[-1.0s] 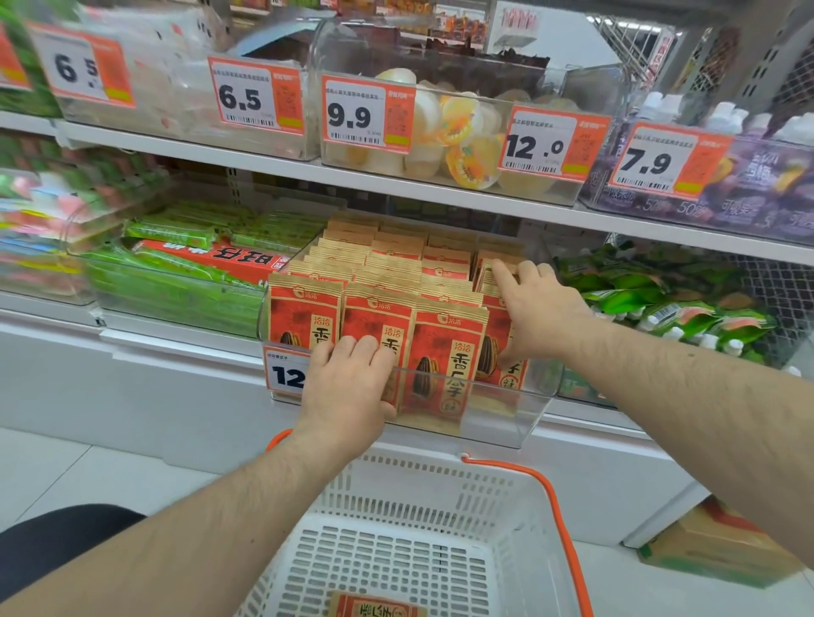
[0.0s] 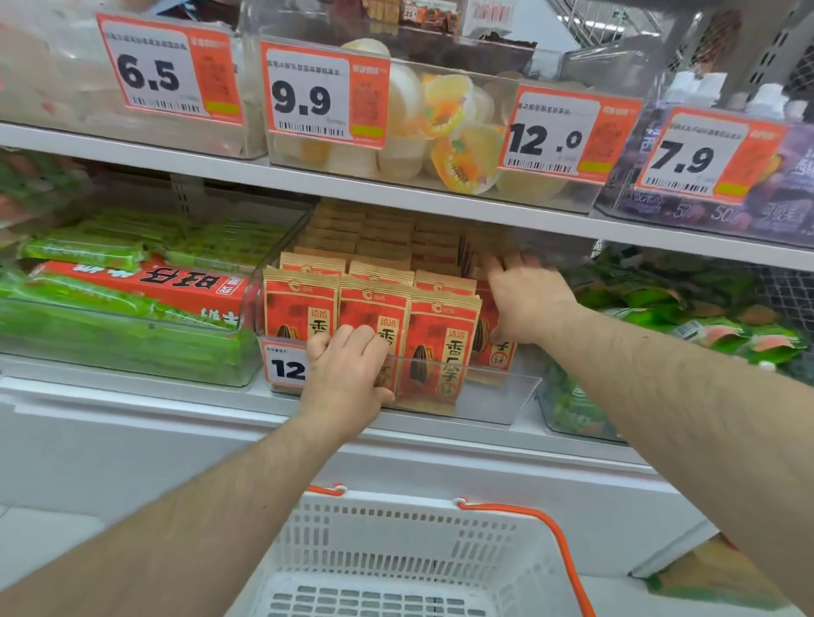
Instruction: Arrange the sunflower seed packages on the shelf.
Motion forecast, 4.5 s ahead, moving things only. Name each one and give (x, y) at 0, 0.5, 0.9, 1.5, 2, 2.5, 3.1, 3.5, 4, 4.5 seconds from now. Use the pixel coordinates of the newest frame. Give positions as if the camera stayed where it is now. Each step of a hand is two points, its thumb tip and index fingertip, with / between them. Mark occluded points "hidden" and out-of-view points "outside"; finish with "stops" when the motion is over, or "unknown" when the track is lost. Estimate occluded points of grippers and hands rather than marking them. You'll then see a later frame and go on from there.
red sunflower seed packet: (496, 333) (499, 336) (500, 344) (492, 350) (497, 345) (496, 344) (495, 354) (496, 360) (495, 344) (495, 349)
left hand: (394, 396)/(382, 363) (396, 390)/(385, 362) (396, 386)/(387, 359) (373, 335)/(370, 281) (437, 342)/(440, 268) (454, 326)/(444, 284) stops
right hand: (491, 344)/(483, 258) (482, 349)/(484, 246) (479, 329)/(478, 253) (445, 335)/(448, 309) (495, 306)/(505, 285) (505, 327)/(500, 271) (473, 356)/(475, 291) (475, 330)/(485, 319) (483, 369)/(480, 274) (491, 337)/(489, 261)

